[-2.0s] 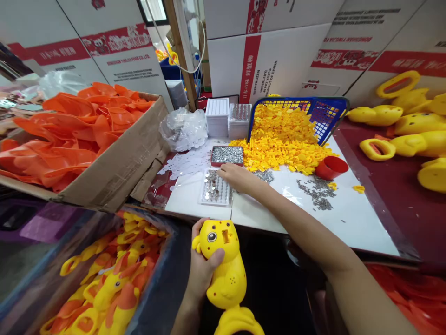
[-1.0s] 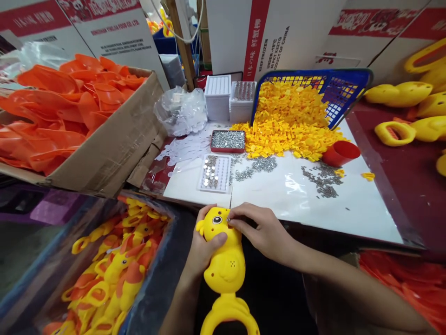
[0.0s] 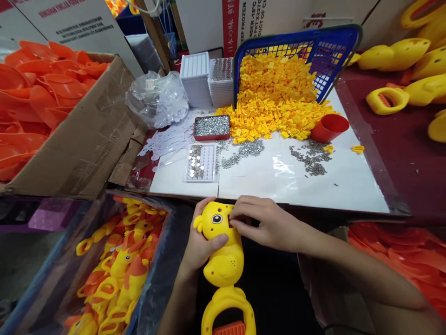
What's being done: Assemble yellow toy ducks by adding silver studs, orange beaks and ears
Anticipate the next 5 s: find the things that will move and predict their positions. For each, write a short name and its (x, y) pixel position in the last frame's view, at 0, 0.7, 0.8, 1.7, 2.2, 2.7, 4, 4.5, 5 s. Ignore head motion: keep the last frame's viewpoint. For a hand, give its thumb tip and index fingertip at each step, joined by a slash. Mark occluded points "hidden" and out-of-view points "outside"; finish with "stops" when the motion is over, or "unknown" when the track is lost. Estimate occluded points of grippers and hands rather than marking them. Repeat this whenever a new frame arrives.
yellow toy duck with handle: (224, 259) (228, 246) (233, 236) (255, 199) (256, 201) (255, 200) (256, 197) (254, 199) (234, 234)
left hand: (227, 236)/(211, 200) (235, 226)/(212, 192) (241, 216)/(218, 182) (263, 182)/(241, 155) (262, 185)/(240, 156) (262, 185)/(241, 156) (263, 178)/(241, 155) (262, 181)/(240, 156) (226, 203)/(214, 178)
right hand: (232, 221)/(228, 224) (245, 224)/(232, 217) (249, 213)/(239, 208) (272, 176)/(260, 172) (270, 178)/(266, 179) (269, 177)/(266, 181) (265, 164)/(262, 171) (262, 167)/(259, 173) (231, 147)/(222, 149)

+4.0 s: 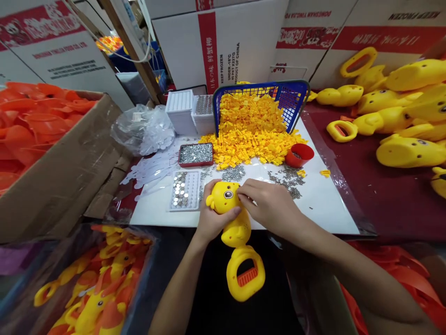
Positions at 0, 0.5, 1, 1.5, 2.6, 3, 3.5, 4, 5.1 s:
yellow toy duck with handle: (236, 226) (234, 229) (213, 271) (190, 281) (214, 273) (225, 270) (243, 271) (245, 227) (245, 225)
left hand: (240, 207)/(221, 183) (240, 210)/(219, 185) (202, 239)/(195, 207) (177, 252)/(171, 222) (219, 250)/(198, 219) (231, 248)/(214, 218) (238, 253)/(210, 210) (220, 198)/(222, 221) (249, 206)/(235, 181)
right hand: (243, 192)/(240, 199) (240, 196)/(238, 201) (211, 176)/(203, 177) (190, 175)/(187, 179) (224, 239)/(218, 246) (239, 238)/(234, 232) (244, 238)/(231, 214) (248, 196)/(239, 182) (258, 190)/(251, 187)

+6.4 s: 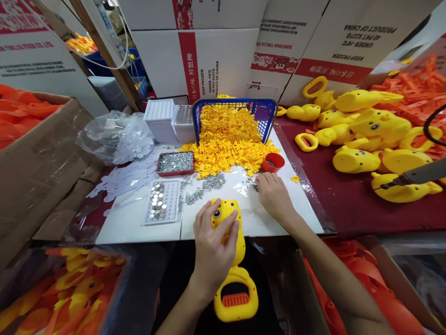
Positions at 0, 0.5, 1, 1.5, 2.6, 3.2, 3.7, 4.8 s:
yellow toy duck with handle: (233, 249) (234, 247) (235, 248) (234, 247) (264, 247) (266, 248) (267, 246) (262, 249)
gray-green electric screwdriver: (422, 173) (422, 173) (422, 173) (406, 174) (402, 221) (381, 220) (380, 212) (404, 209)
left hand: (231, 221)/(238, 213) (233, 223)/(240, 215) (235, 216)/(240, 213) (241, 216)/(245, 211) (277, 224)/(280, 224) (280, 225)/(276, 216) (284, 230)/(275, 212) (276, 223)/(272, 214)
right hand: (258, 181)/(253, 186) (241, 217)/(241, 224) outside/(432, 152) (416, 151)/(416, 166) (388, 216)/(364, 212) (383, 220)/(370, 224) (349, 224)/(347, 222) (334, 248)/(312, 229)

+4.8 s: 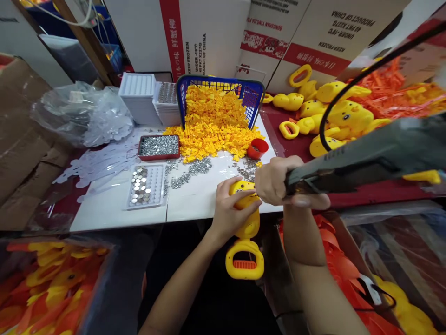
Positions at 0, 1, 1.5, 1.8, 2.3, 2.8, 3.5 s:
yellow toy duck with handle: (245, 223) (245, 221) (243, 224) (231, 240) (212, 261) (186, 268) (184, 251)
orange lower beak piece: hidden hidden hidden hidden (240, 249) (222, 242) (209, 239)
left hand: (258, 200)/(255, 193) (256, 205)/(254, 184) (260, 218)/(250, 186) (246, 229)/(236, 191) (231, 257)/(223, 213) (212, 257)/(209, 216) (203, 258)/(195, 227)
right hand: (305, 208)/(288, 197) (368, 174)/(406, 176) (281, 229)/(284, 226) unknown

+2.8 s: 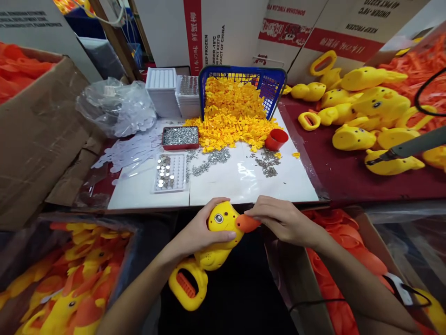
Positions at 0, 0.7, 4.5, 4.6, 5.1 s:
yellow toy duck with handle: (213, 247) (210, 231) (233, 194) (235, 196) (239, 202)
orange lower beak piece: (247, 223) (235, 218) (248, 150) (247, 151) (240, 153)
orange upper beak piece: hidden hidden hidden (197, 165) (221, 164)
left hand: (238, 236)/(230, 202) (227, 238)/(220, 210) unknown
right hand: (256, 216)/(245, 217) (248, 220)/(232, 223) (245, 166)/(232, 170) (243, 167)/(230, 171) (238, 168)/(222, 175)

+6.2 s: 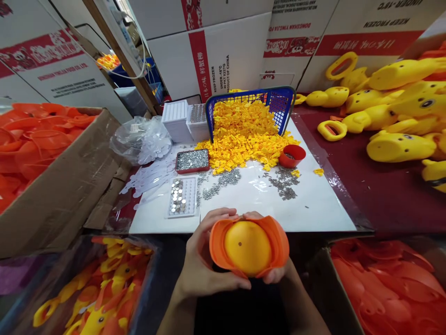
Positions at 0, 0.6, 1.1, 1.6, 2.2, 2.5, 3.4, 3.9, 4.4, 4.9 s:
yellow toy duck with handle: (247, 248) (257, 262) (245, 265) (246, 215) (252, 199) stops
orange lower beak piece: (277, 244) (299, 267) (333, 252) (281, 185) (272, 167) stops
orange upper beak piece: (219, 246) (224, 270) (318, 306) (301, 207) (291, 181) stops
left hand: (253, 299)/(229, 217) (265, 332)/(233, 231) (302, 298)/(311, 283) (289, 221)/(302, 211) (225, 187)/(223, 181) (221, 182)/(225, 186) (215, 174)/(216, 174) (218, 176)/(220, 175) (235, 188)/(236, 189) (294, 225)/(299, 224)
right hand: (264, 287)/(242, 219) (277, 313)/(248, 228) unknown

